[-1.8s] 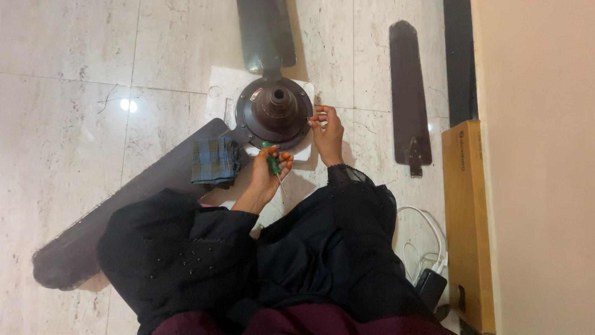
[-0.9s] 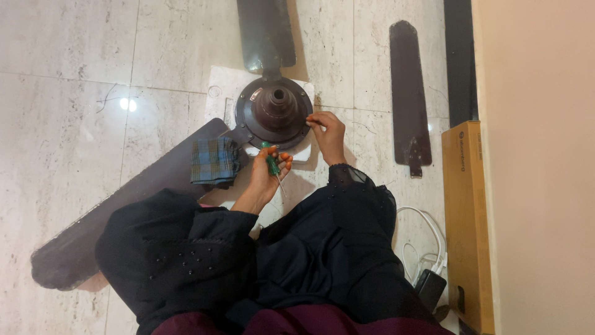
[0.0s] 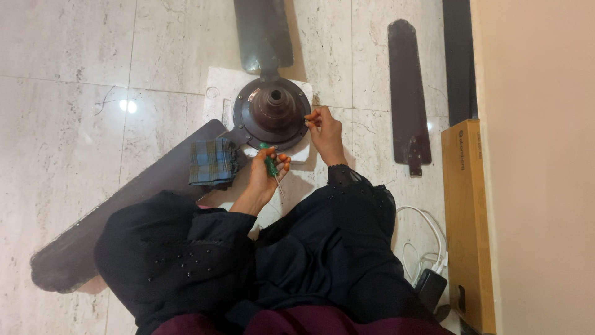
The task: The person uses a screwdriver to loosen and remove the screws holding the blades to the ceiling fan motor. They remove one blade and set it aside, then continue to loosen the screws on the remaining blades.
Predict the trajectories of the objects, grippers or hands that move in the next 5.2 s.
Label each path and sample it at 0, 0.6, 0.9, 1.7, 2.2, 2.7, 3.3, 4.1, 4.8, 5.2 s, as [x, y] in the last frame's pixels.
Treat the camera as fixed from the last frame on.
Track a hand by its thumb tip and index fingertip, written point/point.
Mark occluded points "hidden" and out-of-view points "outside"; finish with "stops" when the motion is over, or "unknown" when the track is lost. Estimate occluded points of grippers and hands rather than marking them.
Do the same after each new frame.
right hand: [308, 122]/[313, 114] [307, 121]/[311, 114] [310, 120]/[315, 110] [307, 120]/[314, 110] [307, 120]/[312, 112] [308, 121]/[312, 111] [307, 123]/[308, 110] [309, 119]/[306, 109] [305, 122]/[311, 101] [304, 120]/[313, 108]

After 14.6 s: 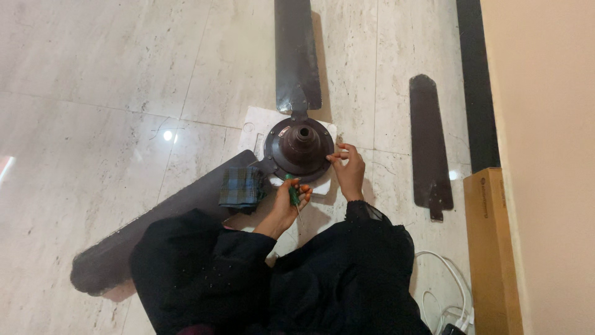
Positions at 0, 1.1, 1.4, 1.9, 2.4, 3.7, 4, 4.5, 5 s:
green-handled screwdriver: [295, 197] [311, 207] [269, 190] [270, 195] [305, 187] [303, 154] [301, 153] [298, 154] [294, 154]
left hand: [291, 180]/[297, 184] [310, 196]/[315, 196] [265, 177]/[269, 180] [264, 180]/[269, 177] [315, 189]/[311, 180] [290, 217]/[286, 196] [291, 216]/[285, 193] [292, 218]/[286, 196] [282, 209]/[275, 185]
right hand: [329, 156]/[341, 146] [316, 189]/[307, 189] [372, 165]/[368, 154] [354, 169]/[351, 165] [309, 202]/[313, 183] [301, 158]/[304, 140] [298, 156]/[303, 138] [291, 154]/[298, 139] [288, 156]/[290, 145]

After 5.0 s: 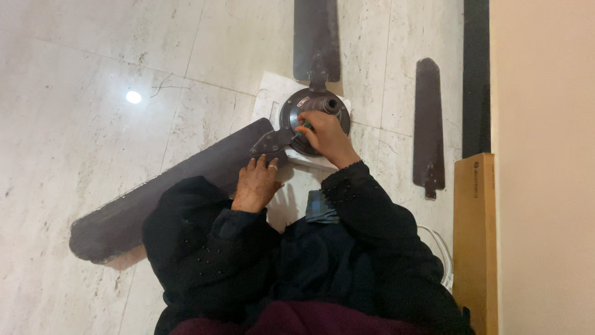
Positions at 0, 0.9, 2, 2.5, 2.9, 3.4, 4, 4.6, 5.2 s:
green-handled screwdriver: [303, 128] hidden hidden hidden hidden hidden [317, 122] [312, 124] [309, 125]
left hand: [281, 184]/[275, 158] [279, 182]/[276, 157] [282, 166]/[285, 138] stops
right hand: [297, 129]/[300, 117] [304, 131]/[300, 128] [309, 136]/[317, 132] [310, 132]/[313, 132] [299, 134]/[303, 134] [303, 127]/[300, 113] [322, 125]/[321, 113] [314, 126]/[314, 114] [312, 125]/[312, 114]

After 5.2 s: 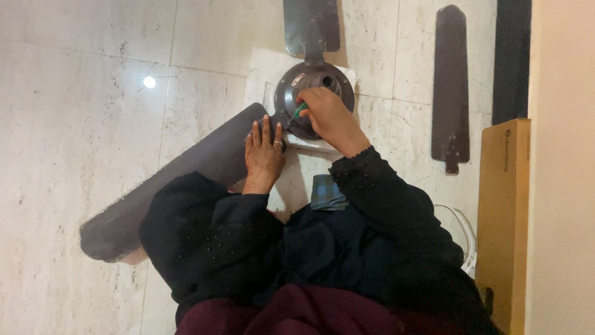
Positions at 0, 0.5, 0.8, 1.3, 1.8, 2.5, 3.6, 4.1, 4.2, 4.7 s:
right hand: [301, 112]/[300, 100] [289, 114]/[301, 91] [291, 114]/[302, 110] [302, 114]/[299, 111] [304, 116]/[317, 113] [297, 113]/[311, 112] [290, 122]/[298, 118] [294, 122]/[300, 118] [293, 121]/[299, 118] [299, 121]/[306, 120]

